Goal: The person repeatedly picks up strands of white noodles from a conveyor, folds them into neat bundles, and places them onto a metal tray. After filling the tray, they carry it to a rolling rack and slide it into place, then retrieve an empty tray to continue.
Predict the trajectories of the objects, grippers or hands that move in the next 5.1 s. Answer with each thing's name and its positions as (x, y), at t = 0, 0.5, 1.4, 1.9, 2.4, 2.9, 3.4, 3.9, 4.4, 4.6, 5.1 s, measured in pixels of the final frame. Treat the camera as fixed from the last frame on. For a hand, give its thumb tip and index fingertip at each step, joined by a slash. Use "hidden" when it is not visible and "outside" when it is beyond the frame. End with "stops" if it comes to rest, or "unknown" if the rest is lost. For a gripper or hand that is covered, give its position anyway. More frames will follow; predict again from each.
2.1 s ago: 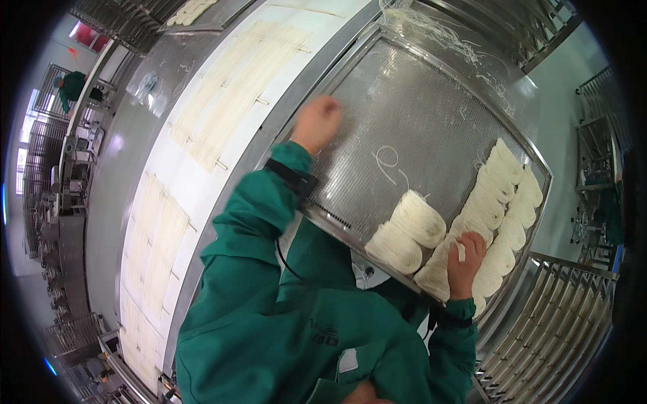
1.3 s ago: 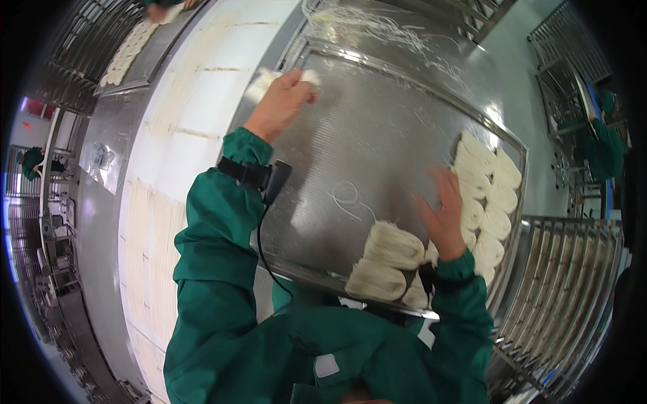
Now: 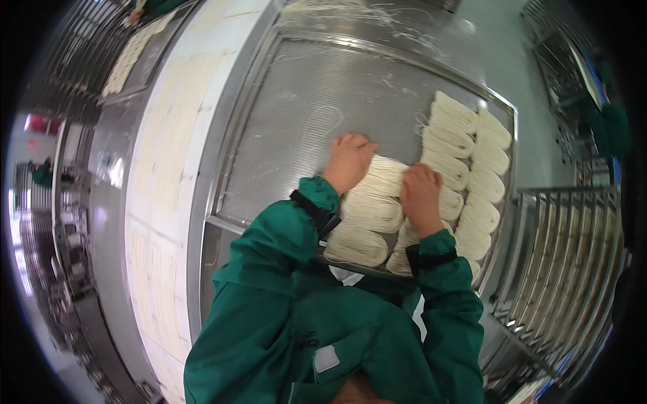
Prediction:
white noodle bundle: hidden hidden (233, 137) (358, 122) (405, 142) (391, 143) stops
white noodle bundle: hidden hidden hidden hidden hidden hidden (175, 156) (259, 75) (369, 78) (380, 85) (410, 100)
left hand: (374, 156)/(379, 148) (225, 219)/(220, 203) (245, 143)/(253, 134) (326, 102)/(328, 102) (407, 141)/(413, 142) (365, 123)/(367, 115) (177, 172)/(160, 172) (262, 85)/(266, 86) (334, 69)/(337, 70) (344, 77)/(348, 79) (401, 97)/(406, 95)
right hand: (409, 185)/(406, 180) (443, 190)/(443, 184) (332, 172)/(346, 118) (407, 140)/(400, 126) (429, 151)/(425, 139) (428, 154)/(428, 150) (442, 155)/(442, 151) (376, 116)/(388, 79) (411, 108)/(406, 97) (418, 114)/(411, 101) (426, 119)/(423, 112)

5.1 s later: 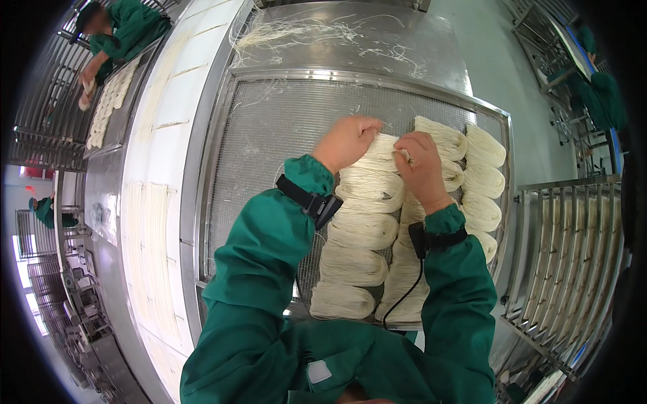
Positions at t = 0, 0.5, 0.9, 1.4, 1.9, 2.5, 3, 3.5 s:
white noodle bundle: hidden (152, 212) (166, 155) (240, 80) (340, 103) (391, 119) (375, 118) (376, 119)
left hand: (373, 133)/(380, 128) (282, 137)/(281, 128) (171, 166)/(157, 168) (264, 83)/(270, 91) (303, 87)/(304, 90) (387, 103)/(392, 103) (342, 114)/(340, 104) (189, 305)/(174, 293)
right hand: (405, 154)/(401, 147) (425, 156)/(425, 151) (430, 161)/(430, 157) (320, 117)/(329, 67) (394, 120)/(386, 106) (410, 121)/(408, 113) (478, 163)/(485, 149) (514, 226)/(505, 224)

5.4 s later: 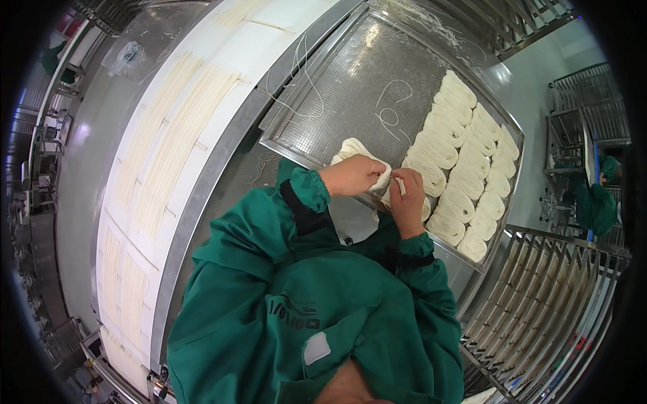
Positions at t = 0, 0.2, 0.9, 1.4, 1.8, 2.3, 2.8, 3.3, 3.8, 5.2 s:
white noodle bundle: hidden hidden hidden (155, 196) (169, 149) (272, 83) (352, 107) (389, 130) (384, 137) (382, 136)
left hand: (377, 178)/(381, 169) (364, 156)/(375, 142) (345, 152)/(353, 143) (209, 192)/(199, 166) (173, 162)/(161, 156) (280, 93)/(285, 88) (331, 84)/(330, 86) (388, 139)/(395, 136) (367, 123)/(373, 112) (370, 45)/(370, 48)
right hand: (394, 181)/(393, 173) (382, 183)/(382, 181) (388, 186)/(388, 183) (393, 184)/(396, 176) (395, 185)/(396, 177) (367, 147)/(383, 115) (389, 144)/(389, 125) (410, 152)/(412, 142) (403, 156)/(404, 151) (397, 110)/(402, 88)

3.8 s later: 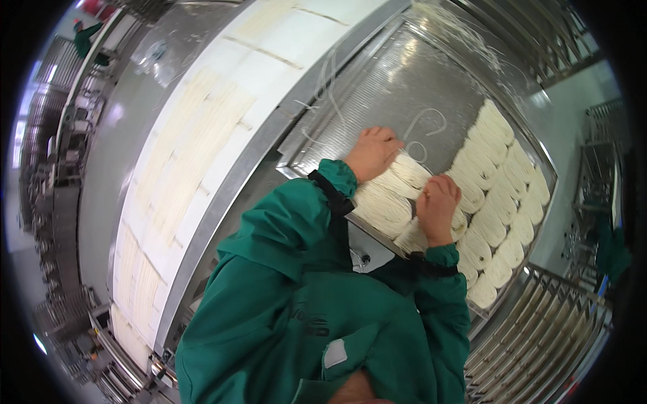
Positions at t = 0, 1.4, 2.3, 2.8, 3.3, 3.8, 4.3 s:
white noodle bundle: hidden (413, 96) (426, 147) stops
white noodle bundle: hidden hidden hidden (256, 79) (321, 28) (449, 74) (435, 110)
left hand: (391, 154)/(399, 143) (399, 71)/(400, 74) (420, 128)/(428, 123) (304, 85)/(292, 54) (321, 42)/(312, 46) (438, 54)/(443, 60) (424, 93)/(428, 93)
right hand: (426, 194)/(427, 189) (426, 142)/(434, 119) (439, 165)/(440, 159) (457, 176)/(459, 168) (460, 168)/(463, 159) (439, 105)/(454, 84) (458, 138)/(457, 125)

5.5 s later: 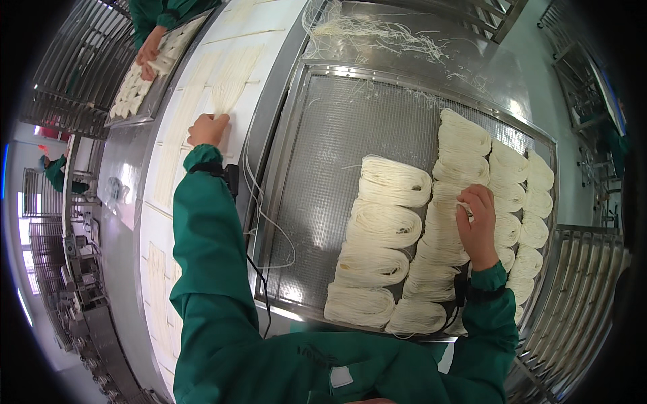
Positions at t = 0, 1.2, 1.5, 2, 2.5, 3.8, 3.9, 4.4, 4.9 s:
white noodle bundle: (224, 101) (373, 134) (414, 147) (403, 147) stops
white noodle bundle: hidden hidden hidden (216, 126) (246, 60) (402, 106) (415, 110) (406, 115) (406, 114)
left hand: (226, 119)/(206, 118) (338, 111)/(344, 111) (411, 140)/(418, 138) (361, 117)/(363, 109) (245, 72)/(228, 76) (384, 93)/(388, 92) (407, 104)/(412, 104) (384, 99)/(385, 89) (379, 131)/(377, 124)
right hand: (463, 207)/(462, 199) (421, 153)/(415, 135) (436, 156)/(436, 143) (432, 156)/(433, 148) (470, 182)/(471, 173) (432, 123)/(427, 109) (439, 123)/(435, 111) (429, 121)/(428, 119) (430, 154)/(427, 152)

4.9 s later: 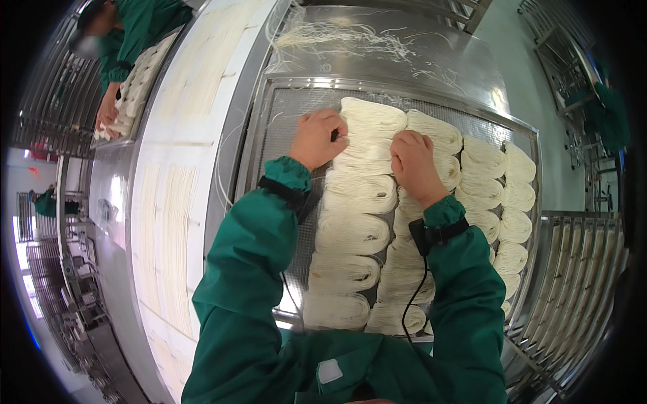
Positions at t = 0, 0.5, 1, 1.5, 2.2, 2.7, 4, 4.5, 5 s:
white noodle bundle: hidden hidden (182, 334) (179, 291) (225, 290) (254, 310) (258, 314) stops
white noodle bundle: hidden hidden hidden hidden hidden (180, 359) (162, 284) (204, 281) (248, 280)
left hand: (344, 138)/(342, 132) (234, 225)/(224, 209) (206, 324)/(175, 300) (186, 288)/(180, 285) (198, 270)/(202, 272) (267, 303)/(274, 294) (199, 246)/(205, 247) (201, 228)/(205, 232) (279, 265)/(286, 250)
right hand: (399, 157)/(395, 156) (407, 211)/(405, 204) (361, 280)/(354, 279) (337, 311)/(328, 311) (298, 282)/(283, 267) (318, 292)/(307, 283) (300, 290)/(292, 281) (299, 247)/(289, 233) (317, 257)/(307, 244)

